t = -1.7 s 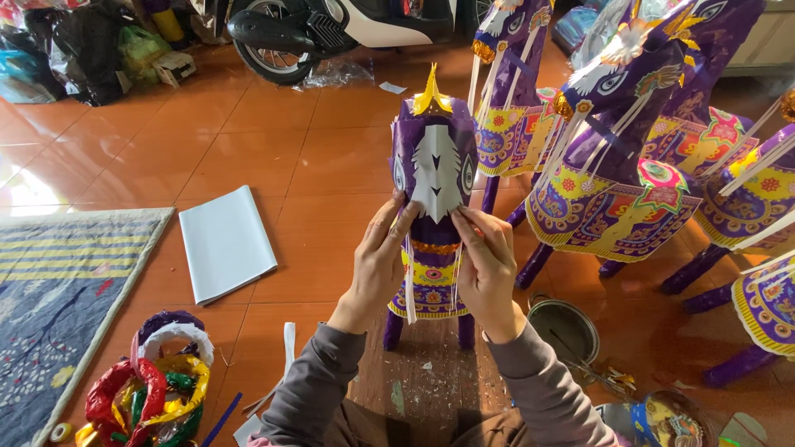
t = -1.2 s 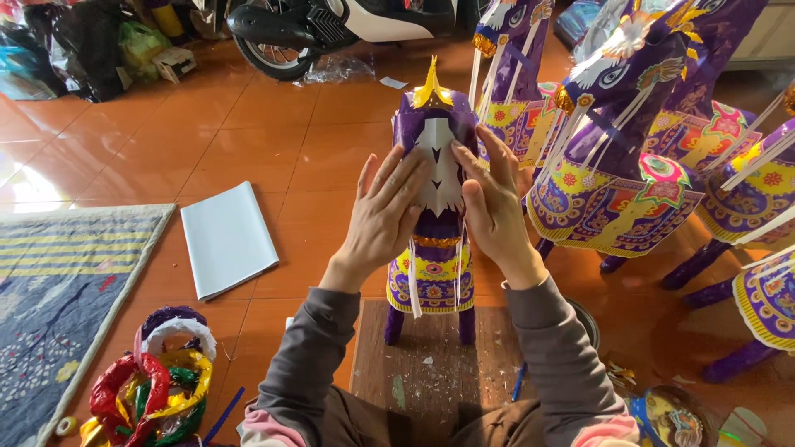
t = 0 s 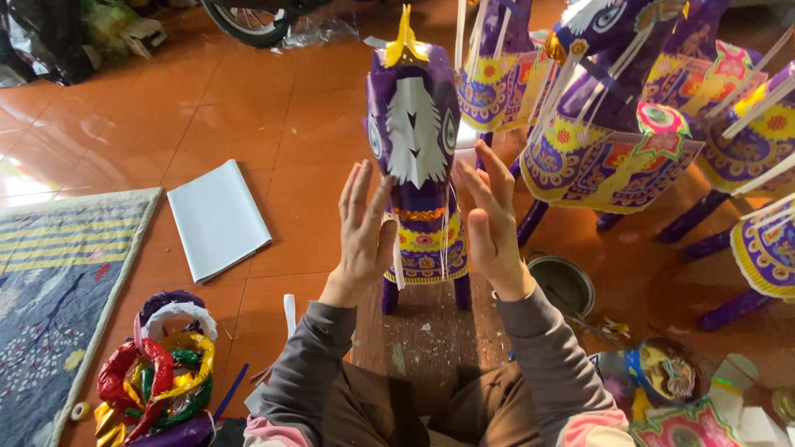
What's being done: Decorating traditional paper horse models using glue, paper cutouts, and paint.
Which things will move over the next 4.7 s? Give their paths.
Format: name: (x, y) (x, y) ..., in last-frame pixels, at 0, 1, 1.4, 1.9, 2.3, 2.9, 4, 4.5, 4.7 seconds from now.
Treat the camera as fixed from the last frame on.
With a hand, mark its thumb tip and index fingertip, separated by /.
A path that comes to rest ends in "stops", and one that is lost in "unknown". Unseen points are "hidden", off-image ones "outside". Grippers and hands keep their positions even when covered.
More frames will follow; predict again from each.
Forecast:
pink and green star-shaped paper cutout: (677, 431) outside outside stops
small white-backed paper cutout: hidden hidden hidden hidden hidden (646, 354) (493, 344) (474, 343) (475, 353)
small white-backed paper cutout: hidden hidden hidden hidden hidden hidden (515, 348) (665, 372) (662, 372)
left hand: (391, 221)/(391, 178) (435, 367)/(439, 356) (482, 387)/(490, 375) (474, 379)/(475, 368) (476, 381)/(478, 369) (507, 372)/(514, 361) (487, 340)/(487, 337) (471, 341)/(471, 339) (470, 349)/(471, 348)
right hand: (474, 213)/(457, 162) (665, 439)/(662, 442) (670, 398)/(664, 397) (667, 368)/(668, 363) (667, 379)/(656, 357) (653, 371)/(647, 357) (508, 348)/(513, 337) (661, 370)/(679, 365) (670, 375)/(678, 376)

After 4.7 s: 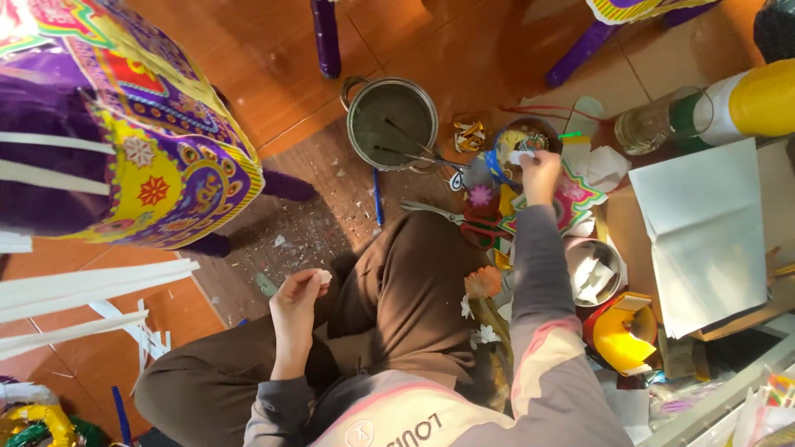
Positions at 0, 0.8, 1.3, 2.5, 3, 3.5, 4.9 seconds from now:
small white-backed paper cutout: (324, 277) (324, 280) (322, 281) (311, 293) (328, 286) (331, 289) (301, 276)
black and white paper eye cutout: (457, 181) (458, 178) (523, 153) (517, 160) stops
left hand: (316, 277)/(318, 273) (317, 280)/(318, 276) (314, 281)/(316, 278) (305, 292)/(308, 287) (327, 287)/(325, 282) (330, 287)/(330, 284) (296, 282)/(295, 273)
right hand: (526, 157)/(533, 155) (455, 181)/(464, 175) (515, 162)/(533, 155) (533, 158)/(537, 154) (401, 218)/(395, 212) (334, 276)/(324, 253) (374, 150)/(373, 149)

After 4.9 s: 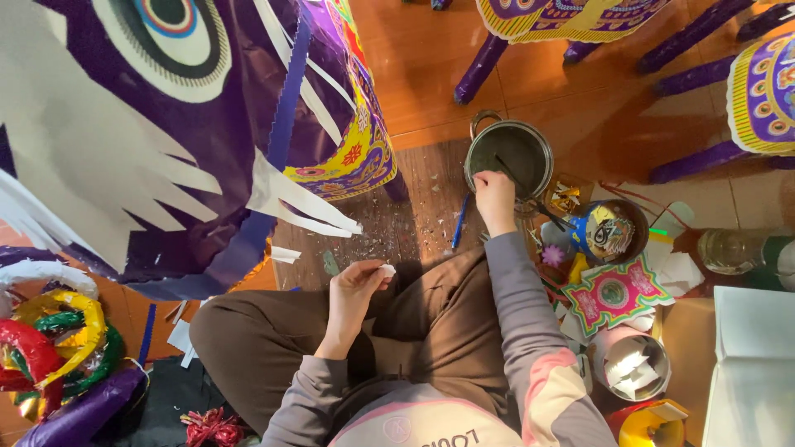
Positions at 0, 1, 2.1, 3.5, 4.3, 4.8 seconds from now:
small white-backed paper cutout: (388, 269) (374, 271) (214, 281) hidden hidden hidden
left hand: (382, 273)/(382, 264) (373, 277)/(379, 262) (219, 290)/(207, 270) (154, 278)/(29, 242) (134, 269)/(20, 243) (168, 297)/(157, 288)
right hand: (475, 178)/(474, 176) (373, 294)/(366, 289) (390, 269)/(377, 275) (247, 207)/(240, 167) (349, 190)/(373, 148) (591, 261)/(594, 253)

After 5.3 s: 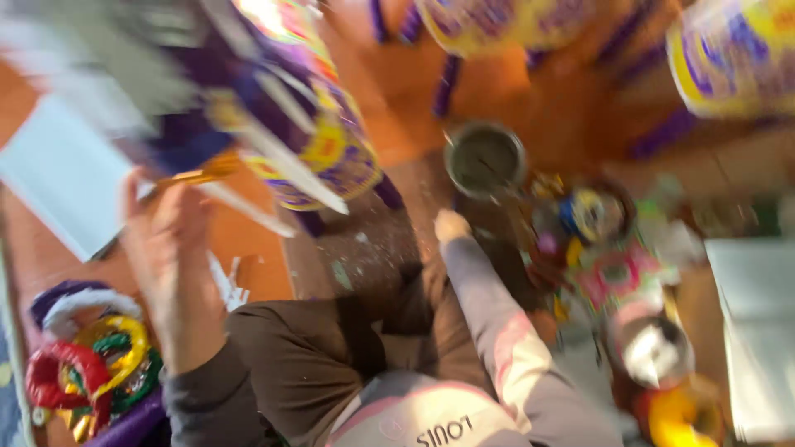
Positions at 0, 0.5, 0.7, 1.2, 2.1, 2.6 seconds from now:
blue pen-shaped tool: (442, 203) (421, 176) (406, 129) hidden hidden outside
left hand: (167, 231)/(137, 173) (129, 152)/(79, 59) (87, 146)/(60, 49) (79, 199)/(69, 71) (112, 180)/(80, 62) (111, 181)/(69, 68)
right hand: (435, 220)/(442, 219) (420, 187)/(415, 166) (405, 130)/(398, 113) unknown

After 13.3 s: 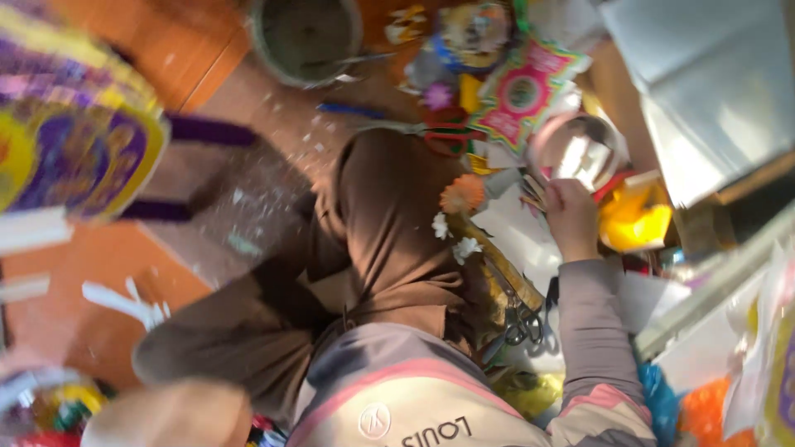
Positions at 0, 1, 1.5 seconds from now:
wide white paper strip: hidden (168, 441) (219, 368)
left hand: (291, 433)/(306, 431) outside (287, 351)/(262, 351)

